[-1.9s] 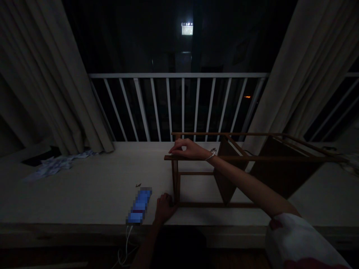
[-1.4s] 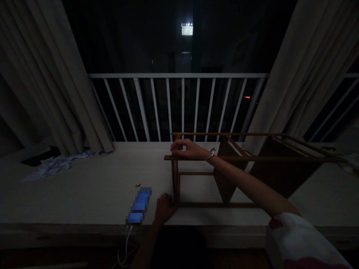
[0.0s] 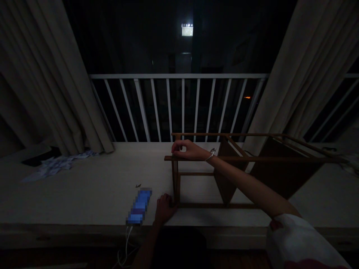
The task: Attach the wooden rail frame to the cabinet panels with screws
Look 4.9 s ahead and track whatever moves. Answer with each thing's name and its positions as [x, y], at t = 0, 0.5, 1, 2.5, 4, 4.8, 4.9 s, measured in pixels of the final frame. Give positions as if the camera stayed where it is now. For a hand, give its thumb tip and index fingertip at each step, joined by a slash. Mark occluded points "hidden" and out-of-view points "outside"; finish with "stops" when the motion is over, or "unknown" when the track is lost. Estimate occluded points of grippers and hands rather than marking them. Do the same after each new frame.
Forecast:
left hand: [177, 204]/[173, 202] [177, 204]/[172, 202] [177, 204]/[173, 202] [162, 179]/[162, 175] [174, 158]/[173, 157] [173, 158]/[172, 154] [172, 157]/[171, 154]

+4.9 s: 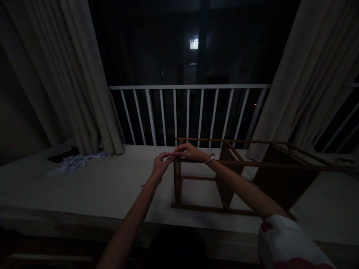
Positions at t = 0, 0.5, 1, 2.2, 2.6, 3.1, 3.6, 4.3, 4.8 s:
left hand: [173, 157]/[173, 155] [173, 157]/[172, 155] [168, 154]/[168, 155] [172, 151]/[174, 153] [169, 149]/[170, 150] [174, 158]/[174, 158] stops
right hand: [176, 155]/[174, 155] [176, 155]/[174, 155] [176, 156]/[175, 156] [176, 155]/[172, 154] [176, 154]/[172, 154] [177, 155]/[174, 155] [177, 154]/[174, 153] [178, 147]/[176, 148] [177, 155]/[174, 154]

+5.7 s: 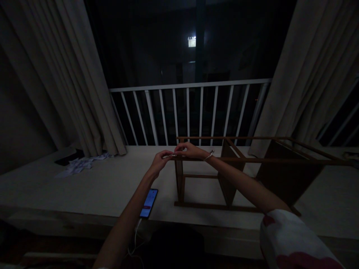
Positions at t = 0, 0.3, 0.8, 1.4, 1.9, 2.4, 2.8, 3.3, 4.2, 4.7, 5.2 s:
right hand: [177, 154]/[176, 154] [177, 154]/[176, 155] [177, 153]/[176, 153] [177, 153]/[174, 153] [177, 154]/[173, 153] [176, 151]/[173, 150] [176, 151]/[172, 149] [177, 150]/[173, 147] [177, 153]/[180, 152] [177, 153]/[182, 152] [177, 152]/[177, 153]

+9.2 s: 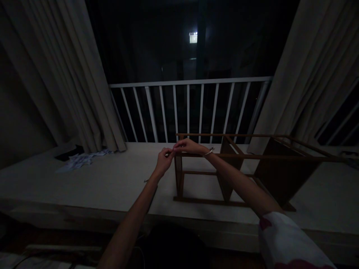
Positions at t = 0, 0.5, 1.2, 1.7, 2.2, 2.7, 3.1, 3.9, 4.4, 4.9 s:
left hand: [175, 151]/[175, 154] [175, 153]/[175, 151] [168, 150]/[169, 148] [172, 146]/[164, 145] [177, 147]/[174, 151] [178, 148]/[175, 152] stops
right hand: [177, 151]/[174, 151] [177, 151]/[175, 150] [177, 151]/[175, 152] [177, 152]/[175, 152] [178, 152]/[176, 151] [179, 147]/[177, 149] [180, 142]/[178, 142] [177, 146]/[178, 146] [177, 147]/[177, 147] [179, 149]/[177, 148]

